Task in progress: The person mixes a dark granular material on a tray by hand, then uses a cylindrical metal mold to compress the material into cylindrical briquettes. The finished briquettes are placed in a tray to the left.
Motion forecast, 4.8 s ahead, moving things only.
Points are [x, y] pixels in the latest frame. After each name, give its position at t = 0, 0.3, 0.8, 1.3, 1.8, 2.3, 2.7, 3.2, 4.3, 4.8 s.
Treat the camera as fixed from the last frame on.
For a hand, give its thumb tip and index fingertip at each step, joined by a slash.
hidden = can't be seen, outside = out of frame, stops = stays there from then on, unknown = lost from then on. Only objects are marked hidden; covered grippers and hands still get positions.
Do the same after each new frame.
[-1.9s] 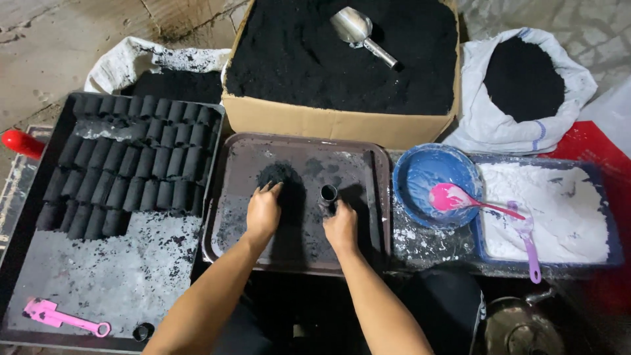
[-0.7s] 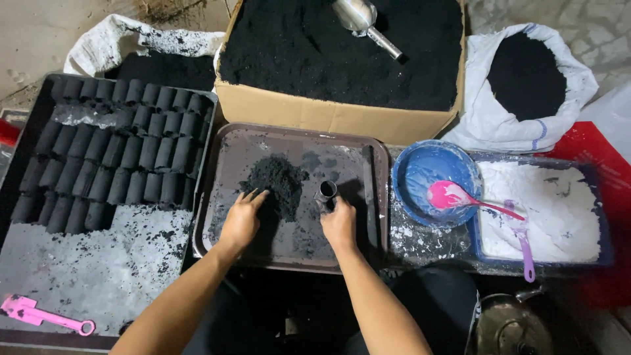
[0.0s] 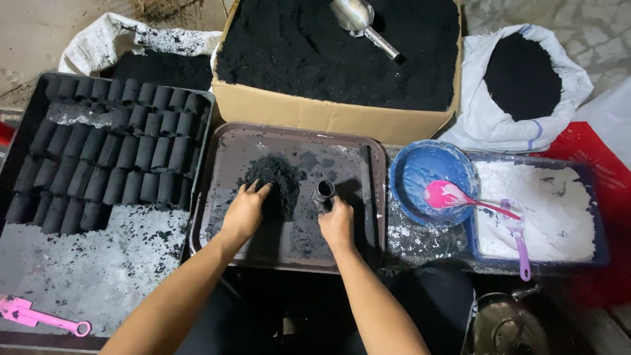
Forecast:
left hand: [254, 204]/[268, 187] [251, 196]/[268, 178] [247, 199]/[259, 187] [257, 230]/[261, 183] [245, 211]/[262, 192] [258, 198]/[273, 184] [307, 189]/[323, 182] [316, 185]/[329, 183] [275, 198]/[284, 164] [263, 208]/[273, 193]

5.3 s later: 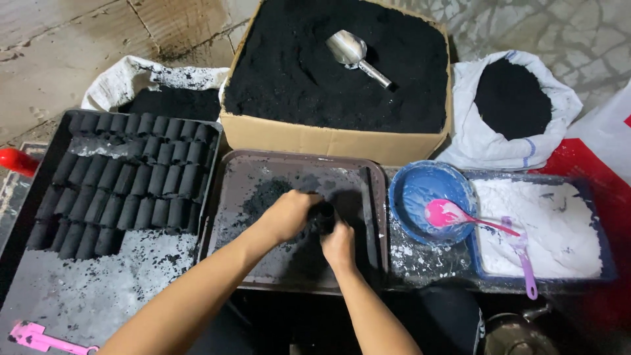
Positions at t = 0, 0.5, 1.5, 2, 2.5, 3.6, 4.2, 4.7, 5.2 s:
left hand: [305, 213]/[319, 205] [315, 206]/[326, 200] [315, 210]/[323, 207] [264, 241]/[281, 209] [271, 240]/[283, 231] [314, 217]/[331, 201] [317, 210]/[331, 204] [300, 210]/[318, 189] [280, 235]/[294, 221]

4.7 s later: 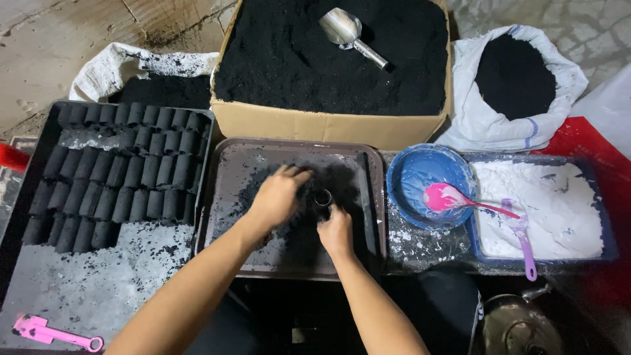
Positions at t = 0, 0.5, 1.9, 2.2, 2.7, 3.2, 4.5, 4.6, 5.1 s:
left hand: [294, 197]/[312, 175] [275, 222]/[289, 208] [307, 193]/[312, 191] [310, 191]/[317, 192] [313, 195]/[314, 196] [313, 194]/[318, 194] [278, 214]/[287, 194] [279, 205]/[292, 194] [304, 189]/[311, 189]

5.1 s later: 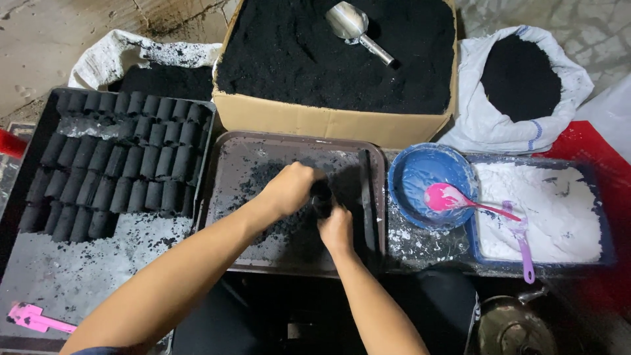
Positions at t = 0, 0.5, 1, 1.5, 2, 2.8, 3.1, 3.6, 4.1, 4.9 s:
left hand: [307, 185]/[313, 186] [311, 189]/[314, 187] [315, 191]/[320, 191] [300, 193]/[308, 188] [293, 232]/[265, 204] [287, 197]/[305, 188] [306, 193]/[324, 182] [314, 193]/[327, 183] [310, 193]/[324, 187] [295, 245]/[257, 224]

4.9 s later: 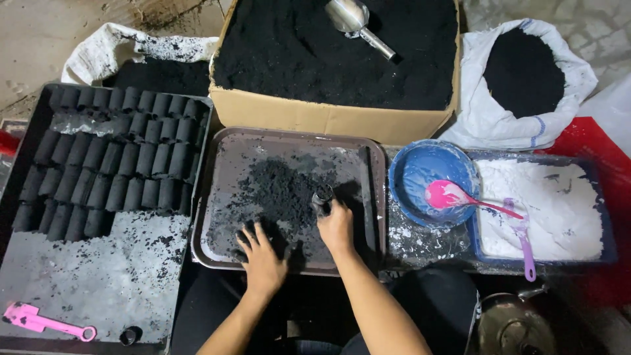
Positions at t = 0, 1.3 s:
left hand: [294, 245]/[256, 223] [304, 216]/[312, 193]
right hand: [323, 212]/[324, 203] [322, 197]/[329, 193]

